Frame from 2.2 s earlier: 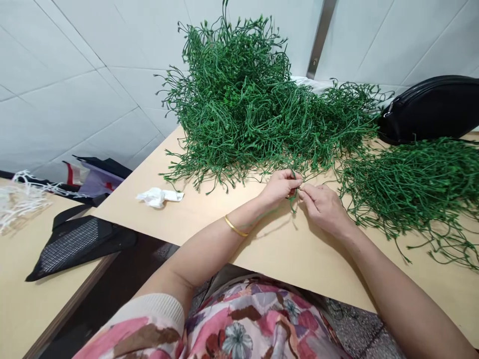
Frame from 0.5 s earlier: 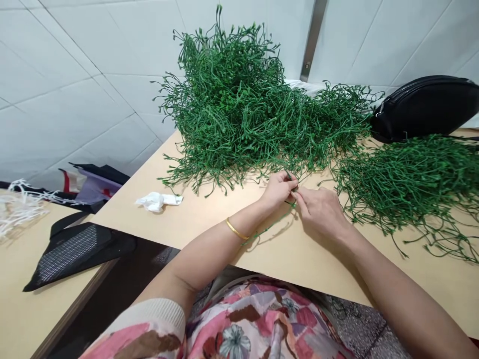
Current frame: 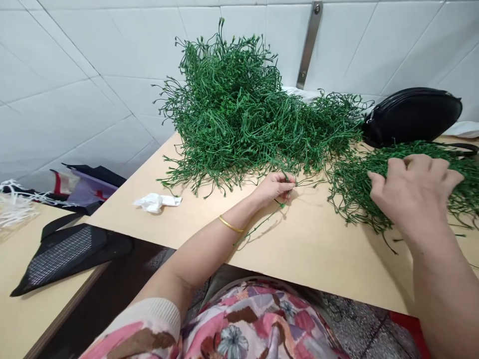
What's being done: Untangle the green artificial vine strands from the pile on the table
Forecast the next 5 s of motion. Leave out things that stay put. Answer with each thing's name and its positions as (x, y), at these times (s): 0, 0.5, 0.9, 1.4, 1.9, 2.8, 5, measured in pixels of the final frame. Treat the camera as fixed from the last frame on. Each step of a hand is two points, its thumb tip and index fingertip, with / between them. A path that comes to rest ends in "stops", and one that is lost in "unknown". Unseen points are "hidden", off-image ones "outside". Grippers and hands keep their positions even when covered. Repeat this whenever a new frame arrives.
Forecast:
tangled bunch of green vine strands: (278, 207) (276, 209) (281, 212) (283, 216) (287, 216) (285, 215) (296, 219)
left hand: (296, 187)/(293, 184) (297, 188)/(295, 189) (300, 183)/(295, 186) (298, 193)/(298, 188) (298, 195)/(294, 196) (312, 185)/(303, 189) (301, 180)/(298, 191)
right hand: (373, 172)/(382, 171) (295, 194)/(289, 181) (301, 188)/(301, 194) (300, 191)/(299, 197) (300, 191)/(301, 199) unknown

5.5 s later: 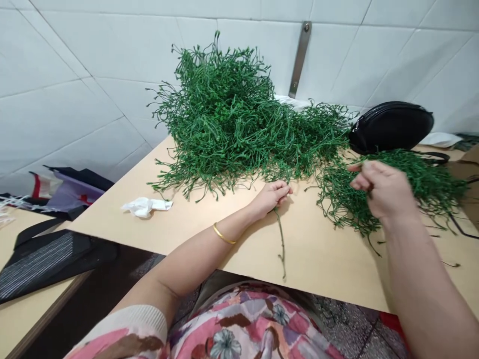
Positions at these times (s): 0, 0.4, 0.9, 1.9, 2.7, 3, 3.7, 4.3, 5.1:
tangled bunch of green vine strands: (281, 227) (282, 222) (278, 220) (278, 218) (277, 222) (277, 222) (279, 215) stops
left hand: (294, 187)/(291, 194) (284, 182)/(279, 180) (293, 187)/(289, 194) (295, 191)/(290, 197) (293, 197)/(293, 202) (293, 199)/(288, 200) (295, 201)/(288, 200) (296, 195)/(289, 197) (296, 189)/(296, 185)
right hand: (358, 162)/(356, 173) (302, 184)/(296, 184) (292, 193)/(285, 180) (298, 190)/(291, 189) (295, 192)/(292, 195) (294, 193)/(294, 198) (296, 197)/(293, 191) (295, 190)/(297, 200) (299, 192)/(303, 202)

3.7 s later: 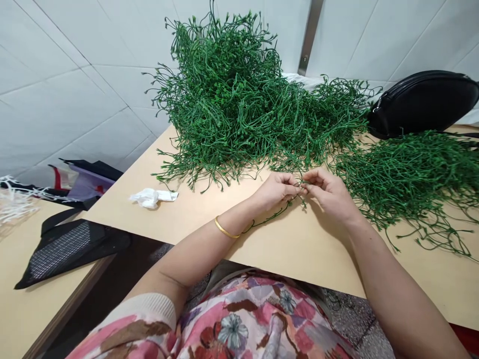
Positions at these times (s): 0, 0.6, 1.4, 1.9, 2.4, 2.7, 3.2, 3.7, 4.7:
tangled bunch of green vine strands: (286, 206) (285, 207) (286, 207) (283, 213) (285, 210) (285, 210) (286, 212) (282, 216) (284, 212)
left hand: (304, 192)/(296, 191) (306, 186)/(297, 188) (305, 179)/(305, 174) (304, 179)/(299, 192) (301, 174)/(296, 186) (304, 177)/(297, 189) (307, 176)/(298, 190) (306, 202)/(298, 203) (312, 194)/(299, 188)
right hand: (305, 187)/(302, 181) (304, 180)/(306, 191) (309, 183)/(313, 193) (304, 180)/(308, 194) (304, 176)/(300, 184) (299, 178)/(304, 189) (304, 174)/(310, 186) (359, 163)/(359, 159) (328, 169)/(325, 176)

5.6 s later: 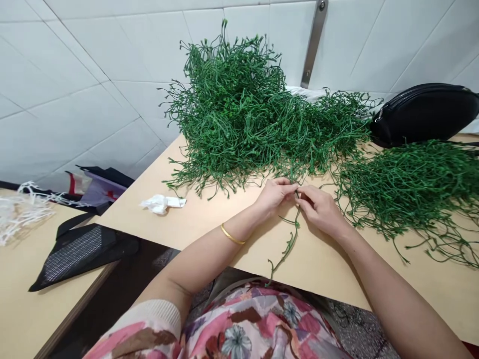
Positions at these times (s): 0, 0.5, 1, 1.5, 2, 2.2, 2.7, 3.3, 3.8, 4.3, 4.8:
tangled bunch of green vine strands: (293, 231) (284, 227) (278, 222) (275, 222) (275, 222) (276, 224) (271, 219) (272, 223) (274, 221) (273, 222) (258, 229)
left hand: (301, 186)/(291, 188) (310, 190)/(302, 196) (307, 187)/(295, 191) (306, 190)/(295, 194) (304, 190)/(295, 195) (303, 187)/(294, 191) (299, 183)/(290, 187) (303, 195)/(298, 196) (302, 195)/(298, 198) (304, 197)/(300, 198) (300, 199)/(300, 201)
right hand: (299, 199)/(295, 201) (314, 190)/(304, 184) (303, 196)/(298, 190) (329, 178)/(321, 187) (303, 192)/(307, 205) (299, 198)/(303, 211) (326, 180)/(327, 190) (313, 189)/(301, 187) (309, 195)/(299, 190) (309, 195)/(307, 197) (305, 199)/(310, 204)

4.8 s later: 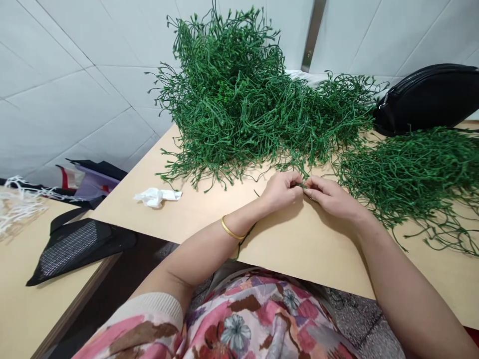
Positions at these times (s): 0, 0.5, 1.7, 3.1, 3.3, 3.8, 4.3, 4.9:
tangled bunch of green vine strands: (256, 221) (255, 221) (259, 215) (271, 214) (273, 216) (266, 222) (259, 229) (257, 226)
left hand: (299, 190)/(299, 192) (302, 189)/(300, 191) (306, 180)/(295, 189) (297, 170)/(293, 172) (301, 172)/(296, 176) (302, 186)/(296, 197) (298, 188)/(298, 196) (297, 187)/(290, 193)
right hand: (305, 190)/(309, 195) (304, 186)/(306, 190) (312, 177)/(306, 185) (321, 175)/(309, 174) (308, 178)/(299, 176) (305, 179)/(300, 185) (302, 180)/(305, 191) unknown

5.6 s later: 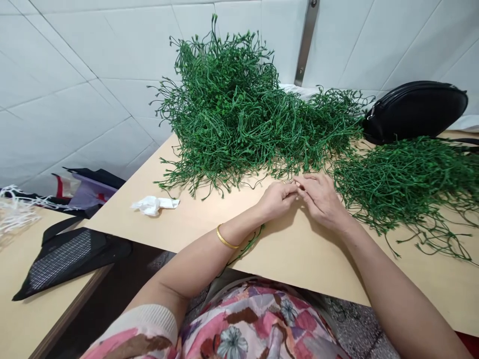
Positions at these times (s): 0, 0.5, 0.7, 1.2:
tangled bunch of green vine strands: (257, 233) (261, 232) (276, 228) (276, 219)
left hand: (295, 194)/(297, 203) (309, 201)/(308, 207) (299, 180)/(299, 184) (285, 169)/(290, 171)
right hand: (300, 192)/(290, 183) (334, 173)/(328, 187) (374, 162)/(379, 152) (304, 190)/(305, 193)

